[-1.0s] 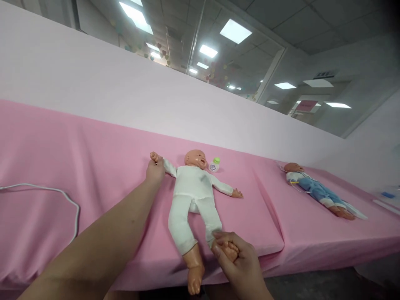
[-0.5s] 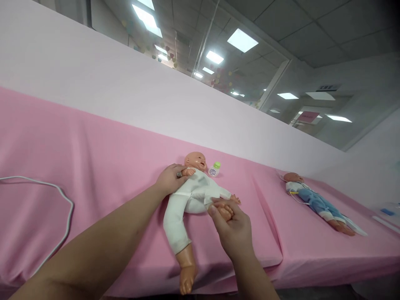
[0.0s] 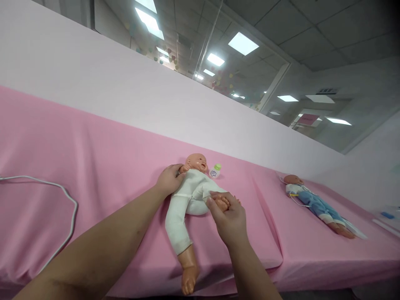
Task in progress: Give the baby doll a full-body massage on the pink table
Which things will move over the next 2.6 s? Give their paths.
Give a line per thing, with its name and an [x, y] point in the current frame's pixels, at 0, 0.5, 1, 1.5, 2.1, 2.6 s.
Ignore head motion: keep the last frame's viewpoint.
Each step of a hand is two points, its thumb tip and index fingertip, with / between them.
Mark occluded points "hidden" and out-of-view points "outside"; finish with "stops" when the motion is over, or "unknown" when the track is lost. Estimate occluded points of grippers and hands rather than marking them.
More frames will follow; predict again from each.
left hand: [185, 173]/[185, 168] [174, 164]/[174, 165] [187, 177]/[189, 169] [178, 165]/[177, 169] [159, 162]/[155, 153] [190, 182]/[190, 166]
right hand: [209, 199]/[211, 200] [208, 263]/[209, 258] [199, 206]/[201, 202] [207, 242]/[209, 235] outside/[205, 265] [202, 174]/[199, 174]

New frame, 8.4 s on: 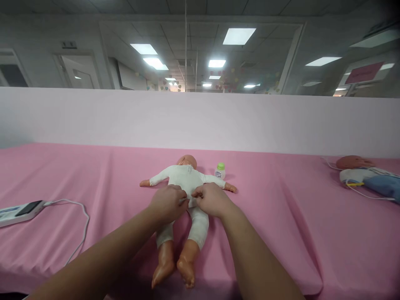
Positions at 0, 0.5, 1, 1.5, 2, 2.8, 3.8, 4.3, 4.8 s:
baby doll in white suit: [186, 188] [183, 193] [184, 193] [184, 194] [184, 197] stops
left hand: [186, 201]/[185, 205] [181, 195]/[181, 203] [182, 198]/[186, 191] [178, 192]/[181, 192] unknown
right hand: [198, 201]/[192, 201] [196, 197]/[186, 197] [191, 197]/[184, 197] [190, 193]/[187, 188] [191, 198]/[187, 195] [193, 195]/[190, 182] [189, 197]/[191, 179] [185, 188]/[192, 177] unknown

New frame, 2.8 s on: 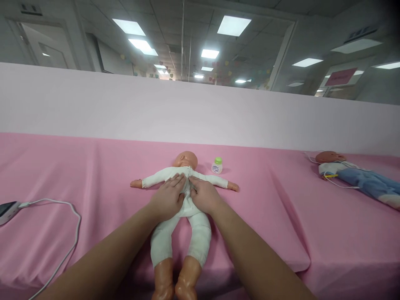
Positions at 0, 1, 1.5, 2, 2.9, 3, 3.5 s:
left hand: [182, 194]/[186, 179] [181, 195]/[184, 175] [182, 186]/[179, 172] [181, 181]/[178, 171] [169, 180]/[169, 184] stops
right hand: [193, 189]/[189, 177] [189, 192]/[189, 173] [185, 183]/[190, 172] unknown

